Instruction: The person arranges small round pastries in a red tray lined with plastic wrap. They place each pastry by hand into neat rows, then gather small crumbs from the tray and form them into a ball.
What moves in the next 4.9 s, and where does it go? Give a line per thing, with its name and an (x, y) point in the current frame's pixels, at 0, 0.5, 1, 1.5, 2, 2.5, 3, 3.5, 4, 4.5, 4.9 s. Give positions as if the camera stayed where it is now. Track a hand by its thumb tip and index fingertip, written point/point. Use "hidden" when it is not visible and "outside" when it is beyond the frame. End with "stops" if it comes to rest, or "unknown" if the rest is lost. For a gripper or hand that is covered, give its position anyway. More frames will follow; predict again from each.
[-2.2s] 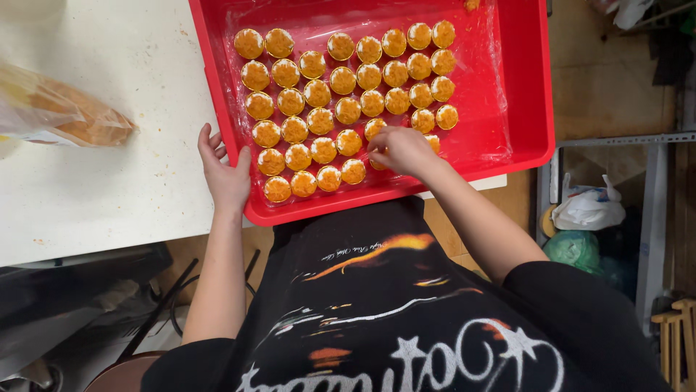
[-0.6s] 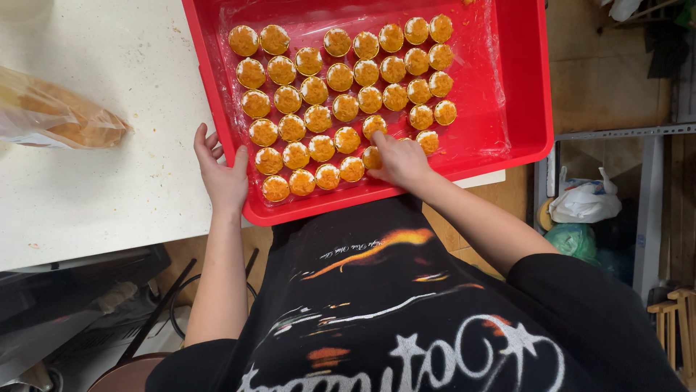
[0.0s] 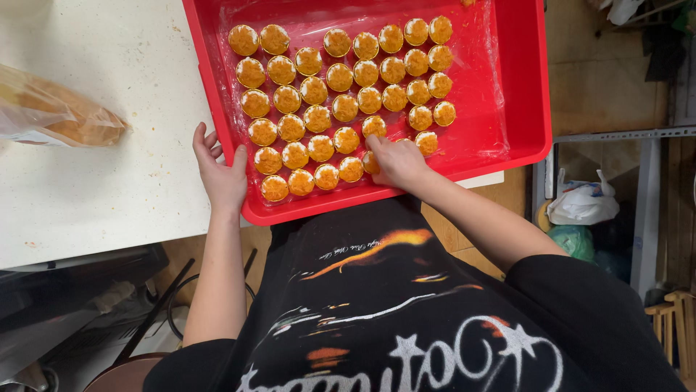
right hand: (375, 175)/(374, 146) (375, 142)/(395, 113) (368, 143)/(382, 112) (366, 150)/(380, 117) (372, 118)/(388, 83) (364, 118)/(379, 75) (366, 120)/(379, 78) (366, 124)/(380, 80) (358, 126)/(350, 90) (353, 127)/(343, 90) (355, 127)/(342, 93)

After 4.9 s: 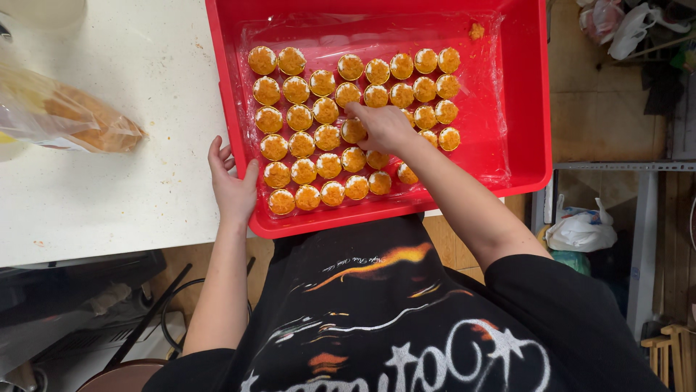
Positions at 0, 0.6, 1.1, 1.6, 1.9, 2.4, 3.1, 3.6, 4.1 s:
right hand: (361, 145)/(351, 112) (370, 144)/(354, 107) (372, 141)/(381, 104) (371, 141)/(377, 105) (369, 143)/(379, 106) (404, 154)/(414, 130) (404, 188)/(406, 162) (399, 194)/(399, 167) (414, 151)/(434, 129)

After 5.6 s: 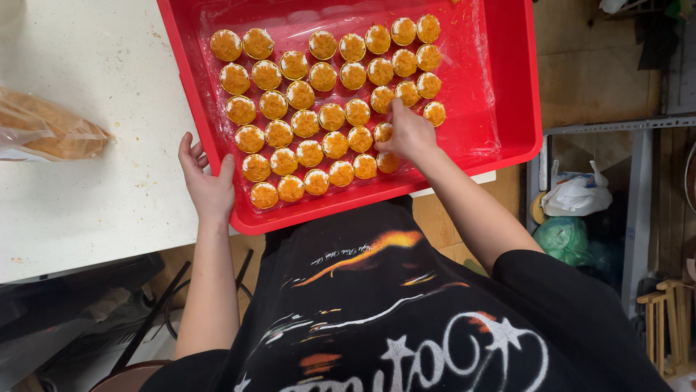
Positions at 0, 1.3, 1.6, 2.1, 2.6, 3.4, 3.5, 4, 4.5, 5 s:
round orange-topped pastry: (434, 113) (434, 113) (434, 113) (434, 113) (416, 124) (403, 131) stops
round orange-topped pastry: (428, 85) (428, 85) (428, 85) (428, 85) (428, 85) (428, 85) (428, 85) (428, 85) (428, 87) (392, 34)
left hand: (230, 157)/(189, 134) (227, 158)/(185, 134) (227, 158)/(186, 134) (218, 159)/(175, 135) (213, 166)/(170, 145) (211, 170)/(170, 150) (211, 170)/(171, 150) (210, 171)/(170, 150) (211, 173)/(171, 153) (231, 172)/(192, 152)
right hand: (378, 148)/(394, 112) (406, 170)/(413, 141) (405, 173)/(411, 141) (416, 128)/(444, 98) (406, 144)/(414, 118) (391, 150)/(397, 128) (391, 147)/(398, 127) (416, 117)/(428, 100) (409, 108)/(423, 82) (388, 69)/(392, 35)

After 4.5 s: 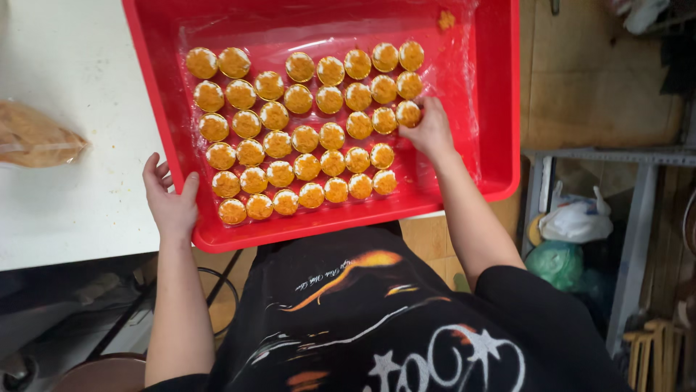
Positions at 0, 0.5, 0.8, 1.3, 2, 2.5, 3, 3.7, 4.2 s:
round orange-topped pastry: (409, 113) (366, 65) (283, 38) (276, 54) (278, 56) (270, 52) stops
round orange-topped pastry: (298, 98) (298, 98) (298, 98) (298, 98) (298, 98) (298, 98) (303, 97) (310, 106) (310, 109)
left hand: (195, 176)/(157, 155) (215, 177)/(177, 154) (230, 184)/(194, 158) (233, 186)/(201, 159) (234, 186)/(202, 159) (231, 181)/(199, 153) stops
right hand: (400, 125)/(416, 100) (376, 89)/(382, 55) (317, 68)/(298, 26) (311, 74)/(283, 48) (313, 71)/(282, 49) (348, 77)/(345, 52) (335, 119)/(314, 69) (340, 119)/(310, 80) (347, 105)/(321, 68)

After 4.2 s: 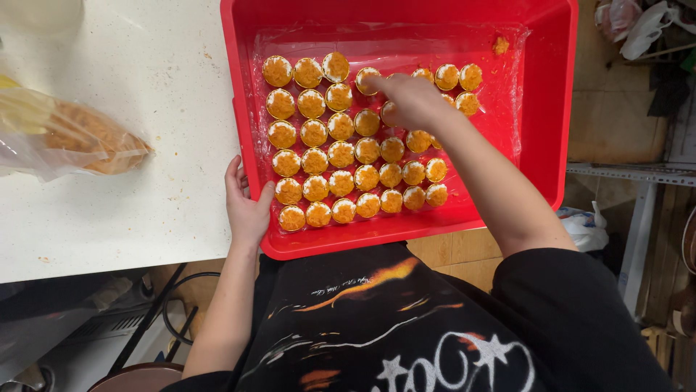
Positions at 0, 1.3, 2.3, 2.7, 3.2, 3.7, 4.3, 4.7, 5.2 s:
round orange-topped pastry: (369, 81) (373, 62) (370, 56) stops
left hand: (271, 184)/(240, 157) (271, 184)/(239, 157) (274, 187)/(243, 160) (274, 187)/(242, 160) (271, 187)/(239, 159) (258, 188)/(224, 163) (226, 202)/(187, 179) (227, 199)/(188, 176) (252, 195)/(214, 171)
right hand: (389, 119)/(366, 82) (371, 78)/(371, 20) (365, 97)/(362, 100) (365, 96)/(367, 98) (367, 97)/(368, 101) (430, 62)/(427, 57) (481, 45)/(479, 46) (497, 44)/(494, 38) (403, 75)/(403, 51)

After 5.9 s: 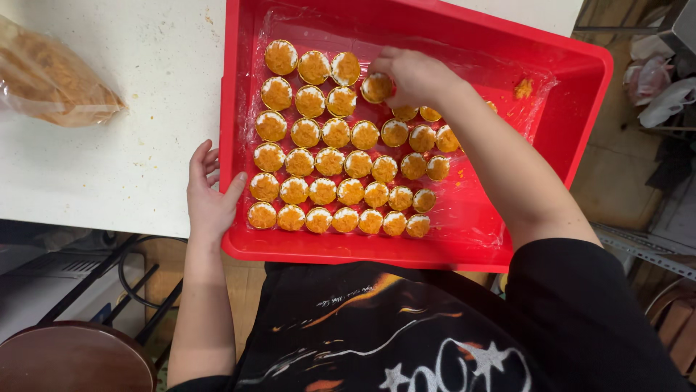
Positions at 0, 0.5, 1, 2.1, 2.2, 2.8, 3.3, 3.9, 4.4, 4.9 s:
round orange-topped pastry: (376, 88) (369, 104) stops
round orange-topped pastry: (473, 140) (473, 140) (473, 140) (473, 140) (473, 140) (498, 136) (381, 67) (375, 70) stops
left hand: (244, 177)/(209, 142) (243, 178)/(207, 143) (240, 176)/(206, 142) (223, 169)/(192, 136) (221, 166)/(190, 133) (224, 170)/(192, 137) (239, 177)/(205, 143) (240, 179)/(207, 145) (231, 172)/(200, 138) (233, 171)/(201, 138)
right hand: (393, 104)/(374, 71) (387, 116)/(356, 91) (425, 120)/(397, 81) (457, 157)/(486, 129) (444, 154)/(475, 128) (474, 139)/(497, 124) (389, 86)/(378, 47) (393, 89)/(377, 48) (395, 151)/(387, 107) (399, 141)/(376, 110)

